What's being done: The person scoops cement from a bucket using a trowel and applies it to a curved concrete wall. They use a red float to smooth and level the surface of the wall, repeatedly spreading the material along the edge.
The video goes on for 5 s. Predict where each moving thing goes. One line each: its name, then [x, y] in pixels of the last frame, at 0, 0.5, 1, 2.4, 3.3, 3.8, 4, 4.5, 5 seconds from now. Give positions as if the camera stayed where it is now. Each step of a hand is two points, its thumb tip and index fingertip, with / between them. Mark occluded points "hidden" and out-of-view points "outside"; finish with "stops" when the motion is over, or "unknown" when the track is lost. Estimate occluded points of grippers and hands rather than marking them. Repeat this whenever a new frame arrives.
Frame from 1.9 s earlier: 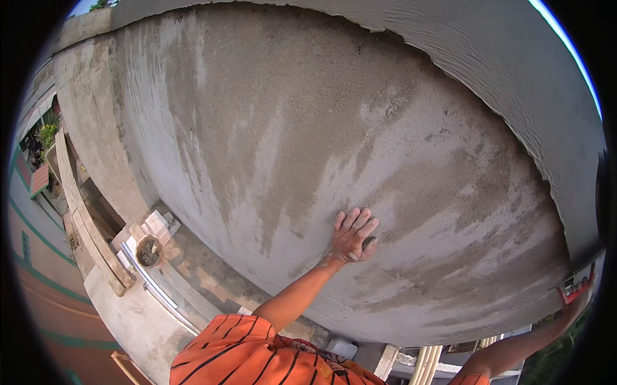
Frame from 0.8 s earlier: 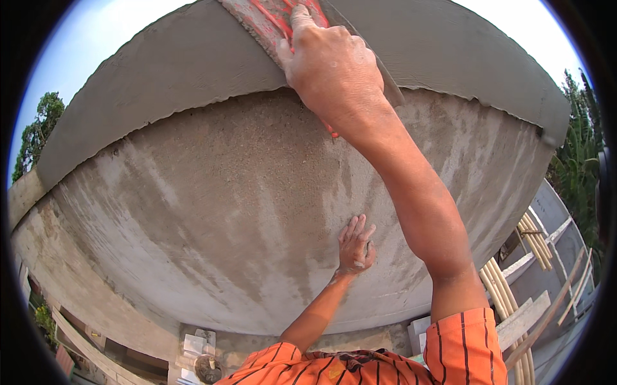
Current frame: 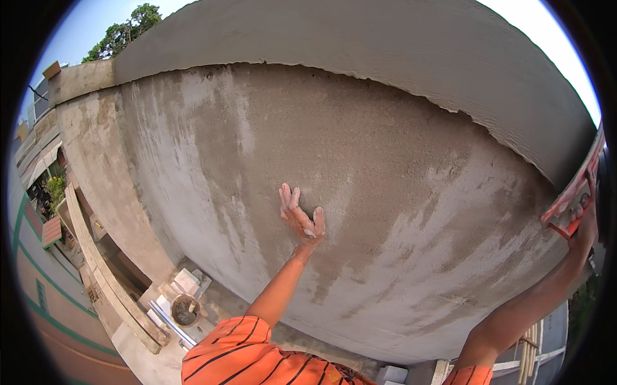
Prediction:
red plastering float: [577, 191] [235, 59] [291, 45] [167, 66] [563, 198] [206, 48] [173, 67] [337, 19] [506, 133]
left hand: [320, 209]/[294, 190] [336, 234]/[318, 204] [326, 221]/[304, 194] [239, 169]/[227, 153] [211, 145]/[201, 137] [213, 149]/[202, 139] [216, 151]/[210, 142] [210, 144]/[199, 138] [212, 144]/[199, 136]
right hand: [589, 180]/[581, 173] [207, 32]/[232, 21] [266, 32]/[285, 24] [153, 70]/[170, 47] [578, 188]/[572, 188] [199, 40]/[214, 36] [161, 73]/[170, 63] outside [526, 113]/[521, 116]

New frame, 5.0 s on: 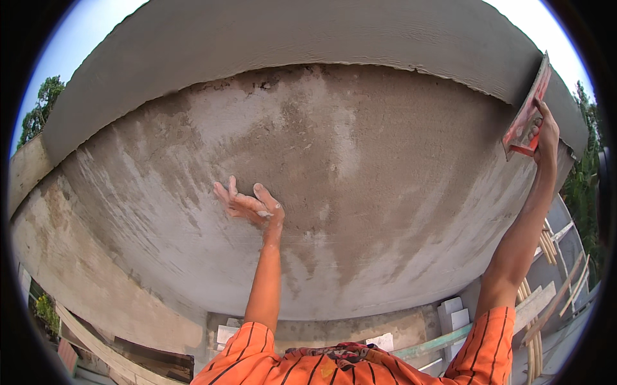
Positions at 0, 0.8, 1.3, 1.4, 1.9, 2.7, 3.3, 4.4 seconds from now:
red plastering float: [528, 111] [232, 49] [526, 196] [508, 210] [333, 257] [237, 343] outside [295, 375]
left hand: [259, 183]/[229, 180] [271, 190]/[238, 182] [265, 186]/[232, 182] [262, 187]/[230, 182] [299, 278]/[298, 273] [256, 349]/[261, 343] outside [302, 376]/[300, 375]
right hand: [542, 102]/[533, 98] [220, 54]/[233, 24] [525, 177]/[509, 164] [496, 195]/[479, 181] [357, 265]/[335, 260] [244, 334]/[243, 338] [277, 310]/[281, 309] [268, 350]/[266, 347]

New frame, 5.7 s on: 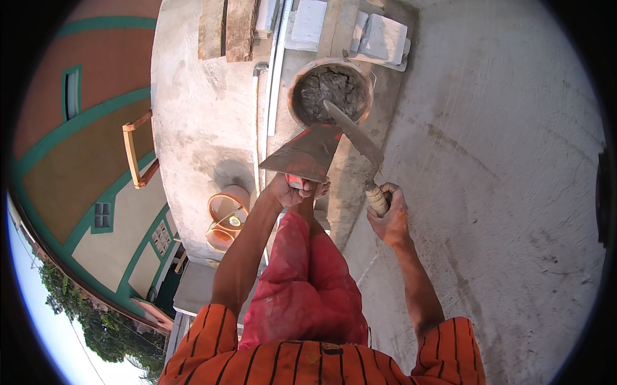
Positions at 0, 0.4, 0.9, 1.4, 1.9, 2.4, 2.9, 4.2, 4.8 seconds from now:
red plastering float: [305, 154] [310, 146] [303, 133] [297, 147] [318, 162] hidden hidden hidden hidden
wooden-handled trowel: [362, 149] [353, 169] [351, 182] [334, 169] [347, 122] stops
left hand: [299, 159]/[310, 169] [300, 146]/[313, 155] [297, 138]/[304, 143] [289, 162]/[298, 161] [304, 193]/[301, 171] unknown
right hand: [370, 207]/[384, 189] [365, 226]/[370, 201] [373, 223]/[374, 198] [354, 212]/[357, 188] [374, 167]/[389, 149] unknown

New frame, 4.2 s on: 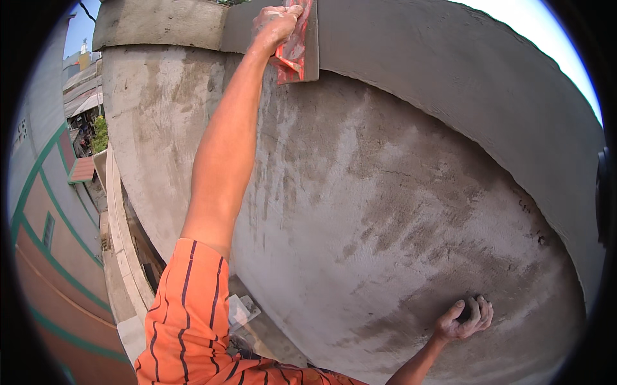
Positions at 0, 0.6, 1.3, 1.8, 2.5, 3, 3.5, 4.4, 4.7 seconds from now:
red plastering float: [298, 37] [471, 315] [169, 327] [252, 280] [285, 310] [296, 311] [283, 312] [223, 144] [224, 73]
bucket of cement: [231, 350] [231, 350] [231, 350] [231, 350] [233, 347] [184, 342] [163, 341] hidden hidden
left hand: [303, 9]/[299, 19] [455, 327]/[456, 301] [182, 342]/[169, 335] [263, 318]/[249, 294] [236, 356]/[235, 352] [186, 352]/[183, 348] [168, 361]/[162, 360] [215, 160]/[217, 152] [217, 82]/[219, 75]
right hand: [465, 301]/[473, 300] [471, 303]/[477, 303] [442, 273]/[449, 268] [266, 290]/[270, 297] [288, 309]/[296, 313] [300, 309]/[306, 312] [283, 306]/[292, 313] [205, 176]/[209, 166] [226, 155]/[234, 136]

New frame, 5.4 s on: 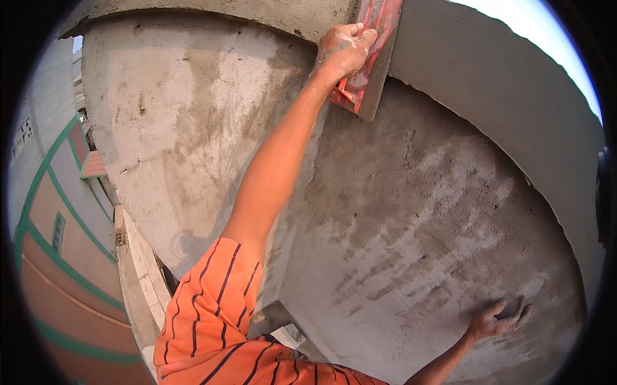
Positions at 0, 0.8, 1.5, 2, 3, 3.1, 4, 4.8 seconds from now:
red plastering float: [371, 53] [371, 46] [372, 46] [403, 44] [373, 70] [399, 77] [390, 76] [365, 64]
left hand: [375, 37]/[358, 27] [384, 18]/[369, 15] [402, 38]/[384, 27] [406, 18]/[386, 4] [383, 58]/[364, 48] [398, 78]/[375, 60] [394, 61]/[381, 58] [383, 64]/[368, 53]
right hand: [508, 300]/[526, 298] [508, 303]/[520, 303] [507, 303]/[518, 303] [506, 304]/[515, 302] [508, 299]/[517, 298] stops

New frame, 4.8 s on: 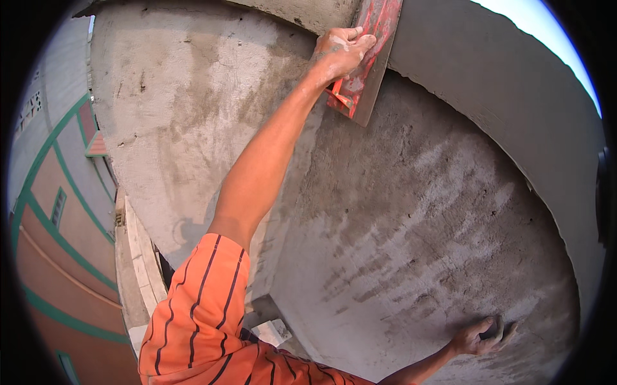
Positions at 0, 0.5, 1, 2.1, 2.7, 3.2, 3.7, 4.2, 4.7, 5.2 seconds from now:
red plastering float: [367, 56] [454, 61] [490, 265] [532, 184] [521, 191] [482, 102] [439, 94] [534, 132] [570, 199] [519, 131]
left hand: [385, 56]/[372, 46] [449, 43]/[430, 33] [450, 303]/[467, 249] [267, 119]/[265, 99] [315, 17]/outside [306, 6]/outside [309, 8]/outside [312, 9]/outside [321, 9]/outside [325, 11]/outside
right hand: [495, 318]/[504, 317] [496, 318]/[503, 316] [468, 356]/[486, 357] [547, 167]/[548, 169] [537, 161]/[542, 166] [489, 92]/[495, 104] [442, 83]/[454, 88] [539, 92]/[545, 94] [584, 176]/[582, 174] [522, 119]/[528, 127]

